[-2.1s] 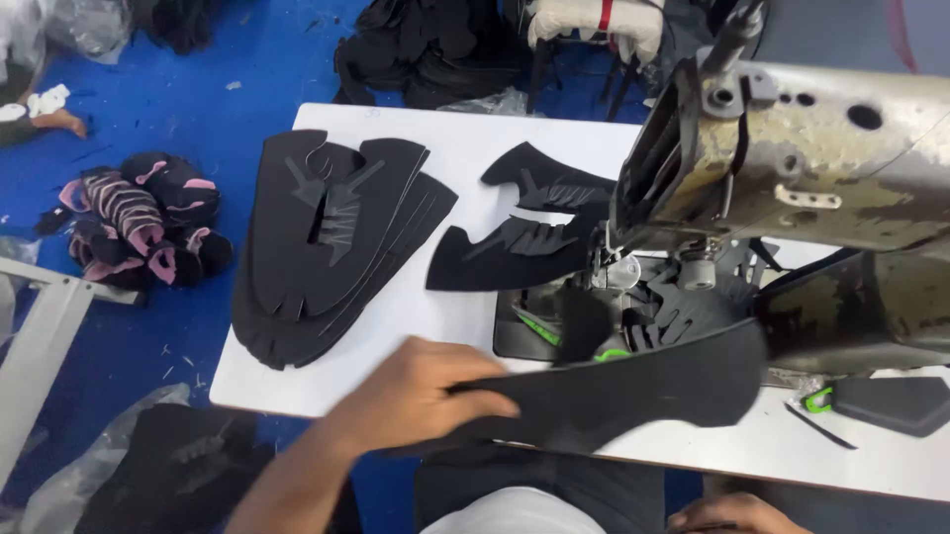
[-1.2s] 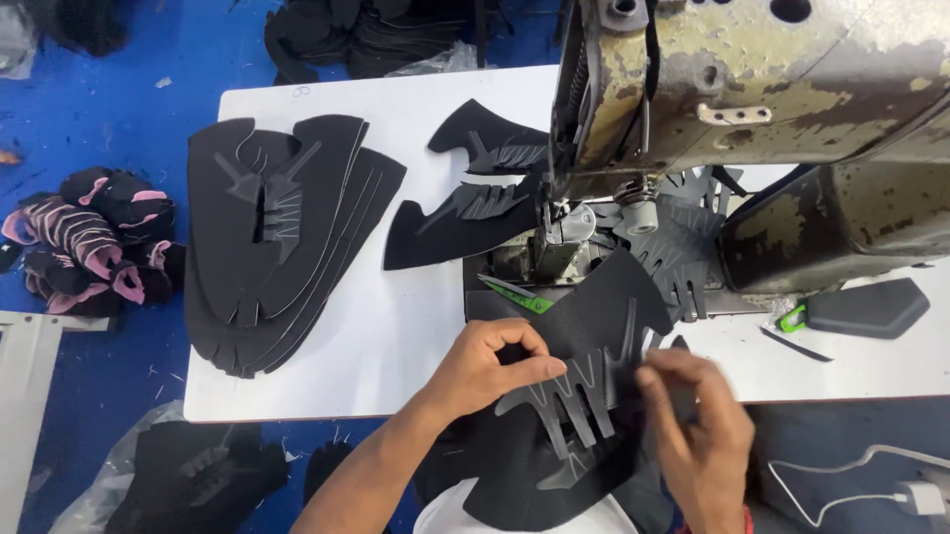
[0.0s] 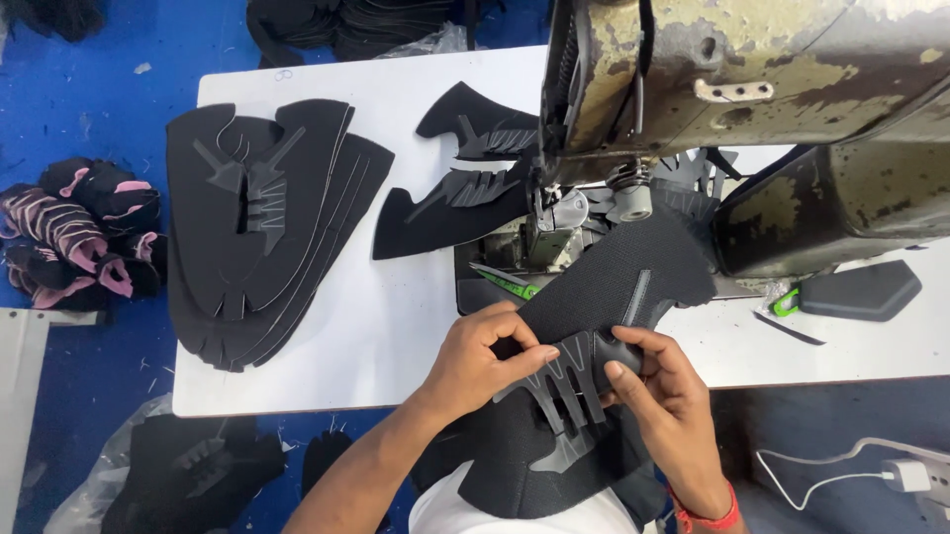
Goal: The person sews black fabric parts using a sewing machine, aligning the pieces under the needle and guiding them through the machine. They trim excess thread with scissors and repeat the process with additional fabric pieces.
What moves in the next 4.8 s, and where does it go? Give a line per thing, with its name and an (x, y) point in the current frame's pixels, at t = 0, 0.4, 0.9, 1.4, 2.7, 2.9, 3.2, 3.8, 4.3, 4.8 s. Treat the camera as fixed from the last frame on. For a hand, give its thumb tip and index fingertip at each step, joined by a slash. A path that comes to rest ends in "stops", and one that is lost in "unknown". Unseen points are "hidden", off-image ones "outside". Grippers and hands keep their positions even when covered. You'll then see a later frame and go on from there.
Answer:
black fabric shoe upper: (572, 360) (571, 358) (569, 360) (569, 362) (495, 324) (488, 313) (484, 303) (476, 279) (480, 271) (481, 273)
grey slotted overlay piece: (567, 374) (566, 372) (564, 372) (564, 374) (484, 323) (478, 312) (480, 291) (492, 254) (492, 245) (502, 241)
left hand: (550, 355)/(528, 353) (550, 357)/(531, 356) (550, 355)/(528, 353) (557, 359)/(528, 274) (503, 288)/(500, 278) (497, 279)/(504, 267) (498, 260)/(504, 246) (505, 225)/(508, 217) (504, 210)/(508, 203) (503, 217)/(482, 139)
right hand: (615, 367)/(615, 333) (597, 379)/(618, 326) (595, 376)/(619, 324) (598, 374)/(626, 328) (533, 332)/(529, 310) (528, 326)/(525, 302) (530, 300)/(524, 279) (534, 243)/(551, 213) (539, 232)/(557, 233) (552, 249)/(555, 223)

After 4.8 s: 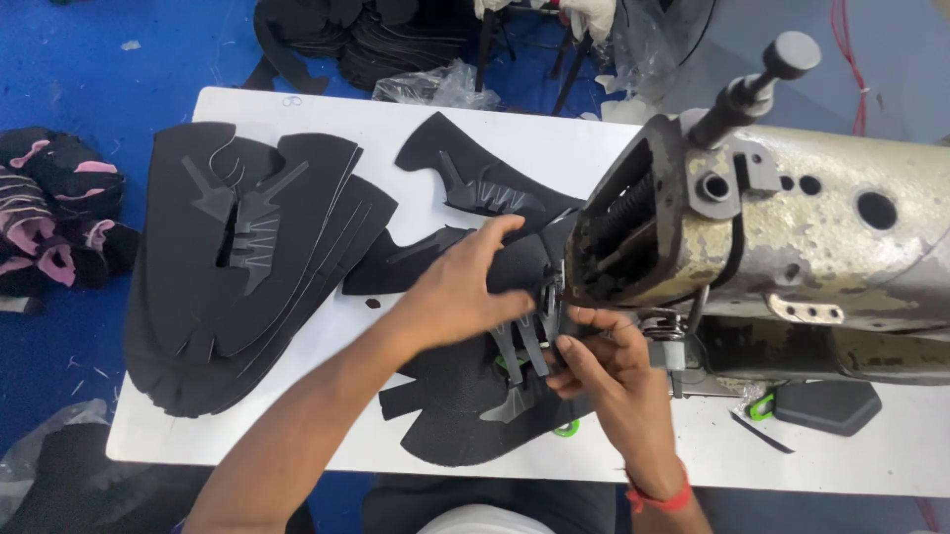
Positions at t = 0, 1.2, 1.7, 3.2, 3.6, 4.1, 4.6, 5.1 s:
black fabric shoe upper: (497, 356) (500, 373) (502, 374) (510, 373) (508, 363) (508, 354) (516, 346) (548, 324)
grey slotted overlay piece: (522, 326) (519, 325) (518, 327) (531, 320) (527, 315) (528, 307) (525, 305) (543, 336)
left hand: (529, 306)/(517, 220) (532, 344)/(524, 263) (526, 337)/(524, 262) (549, 343)/(523, 260) (549, 338)/(522, 256) (542, 332)/(527, 243) (536, 295)/(520, 224) (528, 324)/(526, 314)
right hand: (572, 344)/(576, 313) (561, 361)/(555, 335) (565, 362)/(553, 333) (579, 351)/(580, 318) (577, 339)/(577, 311) (582, 331)/(586, 311) (494, 469)/(487, 475) (624, 396)/(642, 389)

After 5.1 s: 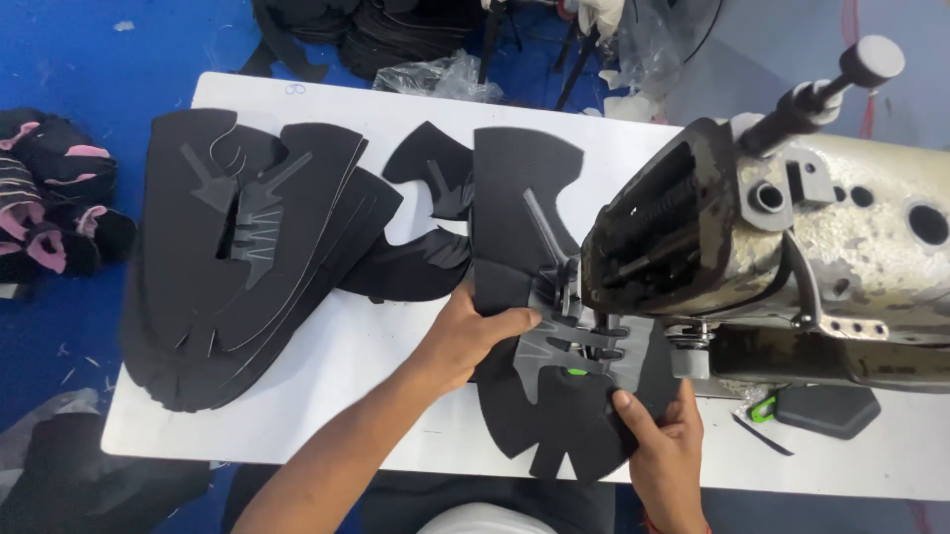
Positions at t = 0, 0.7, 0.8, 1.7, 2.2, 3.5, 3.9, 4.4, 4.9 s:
black fabric shoe upper: (552, 319) (550, 318) (549, 319) (551, 330) (551, 330) (551, 330) (581, 335) (547, 320) (544, 319)
grey slotted overlay piece: (554, 334) (559, 321) (558, 322) (562, 336) (562, 336) (562, 336) (580, 327) (550, 311) (556, 308)
black shoe upper with grey overlays: (427, 220) (427, 220) (427, 220) (419, 283) (397, 380) (501, 56) hidden hidden hidden
green-handled scissors: (576, 372) hidden hidden (531, 423) (514, 402) hidden (568, 412) stops
left hand: (535, 320)/(533, 309) (540, 327)/(536, 332) (541, 328)/(541, 333) (469, 332)/(449, 277) (467, 351)/(423, 256) (451, 187)/(462, 142) (544, 309)/(529, 260) (535, 314)/(528, 260) (545, 282)/(560, 236)
right hand: (625, 393)/(643, 387) (643, 399)/(629, 381) (602, 437)/(605, 423) (550, 477)/(570, 444) (501, 456)/(535, 418) (633, 442)/(626, 433) (764, 347)/(795, 334) (641, 347)/(580, 308) (629, 344)/(585, 309)

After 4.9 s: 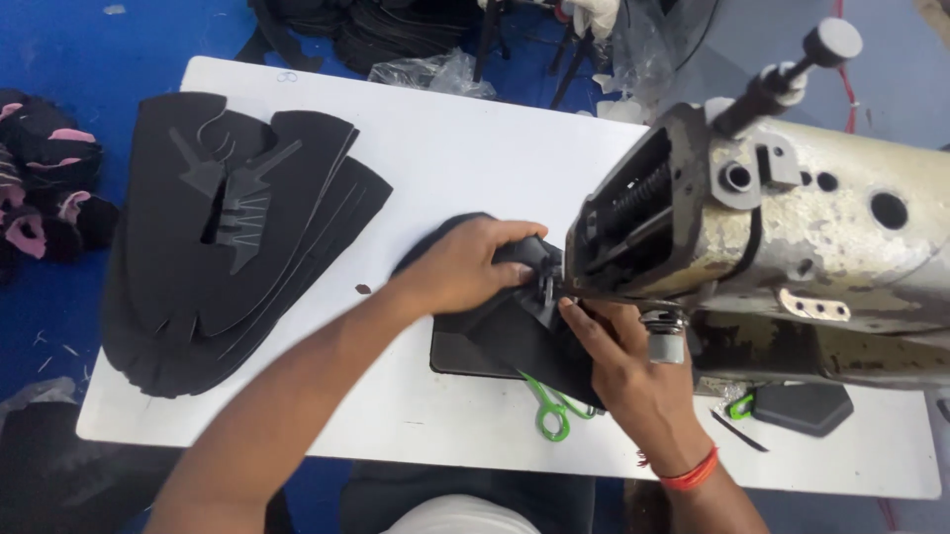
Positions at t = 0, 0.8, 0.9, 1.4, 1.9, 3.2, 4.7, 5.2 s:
black fabric shoe upper: (527, 311) (526, 316) (531, 327) (501, 320) (512, 308) (508, 308) stops
grey slotted overlay piece: (537, 297) (545, 317) (547, 317) (521, 308) (531, 307) (523, 305) stops
left hand: (528, 275)/(544, 230) (566, 232)/(584, 195) (534, 219)/(510, 149) (532, 261)/(558, 218) (530, 323)/(525, 257) (534, 322)/(520, 259) (520, 320)/(521, 267) (528, 316)/(520, 269)
right hand: (607, 336)/(565, 300) (586, 355)/(560, 312) (597, 356)/(563, 312) (584, 331)/(572, 329) (560, 338)/(556, 313) (548, 350)/(551, 308) (547, 330)/(544, 318) (570, 355)/(549, 324)

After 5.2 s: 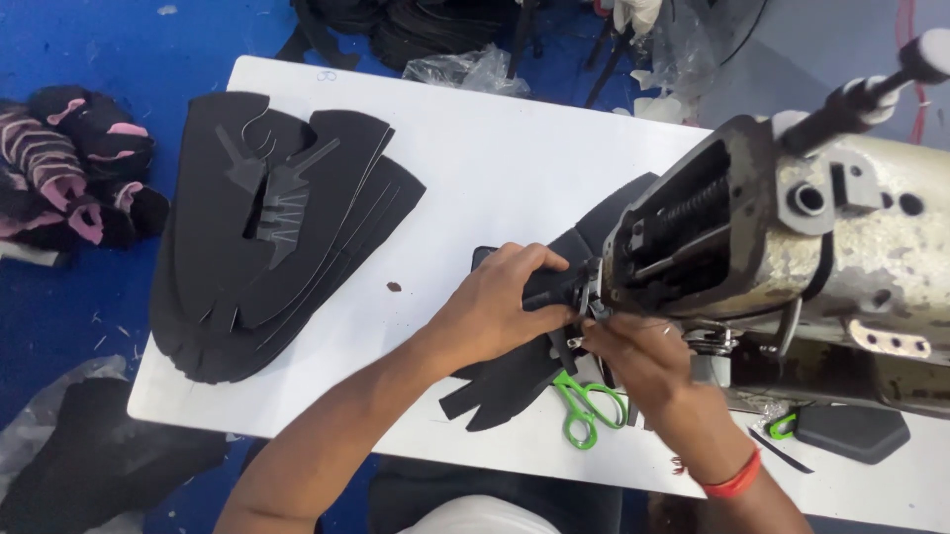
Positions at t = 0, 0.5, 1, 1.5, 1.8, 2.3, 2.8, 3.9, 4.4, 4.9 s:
black fabric shoe upper: (543, 314) (541, 318) (542, 317) (544, 316) (543, 317) (556, 319) (568, 318) (552, 320) stops
left hand: (568, 319)/(560, 268) (568, 320)/(560, 273) (573, 330)/(559, 274) (579, 326)/(555, 271) (578, 326)/(557, 268) (580, 330)/(549, 264) (584, 327)/(545, 264) (572, 320)/(590, 252) stops
right hand: (611, 360)/(591, 328) (612, 361)/(586, 322) (591, 336)/(587, 323) (593, 347)/(580, 327) (617, 339)/(620, 309) (613, 331)/(615, 305) (618, 322)/(625, 307) (605, 333)/(615, 312) stops

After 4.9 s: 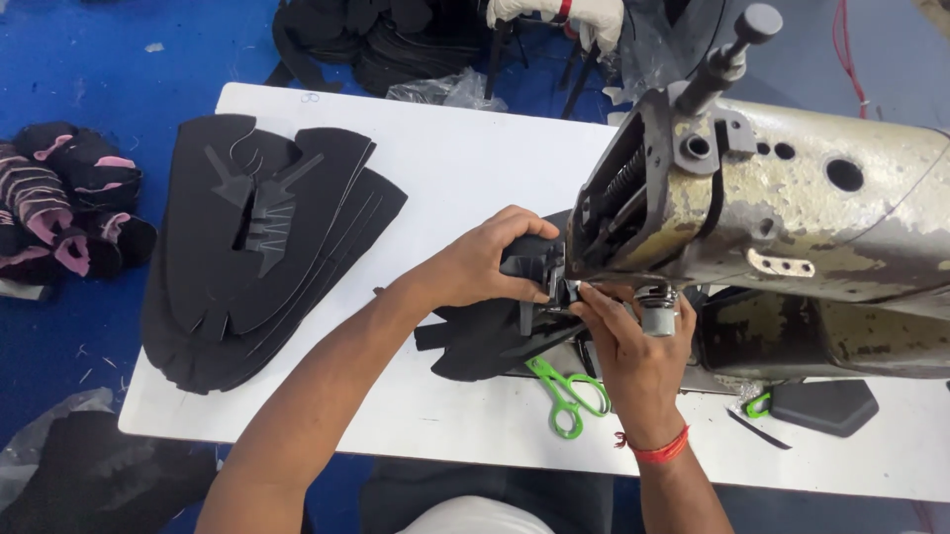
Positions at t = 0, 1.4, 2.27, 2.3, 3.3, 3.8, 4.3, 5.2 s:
black fabric shoe upper: (527, 309) (559, 317) (558, 300) (559, 300) (524, 288) (516, 295) (554, 294) (550, 299)
left hand: (541, 304)/(555, 239) (534, 300)/(534, 281) (536, 290)/(536, 278) (536, 289)/(535, 279) (559, 319)/(556, 314) (555, 322)/(557, 320) (525, 298)/(534, 275) (535, 274)/(538, 243)
right hand: (575, 308)/(583, 287) (612, 380)/(649, 340) (588, 386)/(615, 356) (586, 387)/(613, 358) (706, 292)/(734, 278) (702, 299)/(703, 279) (613, 409)/(611, 391) (637, 351)/(639, 335)

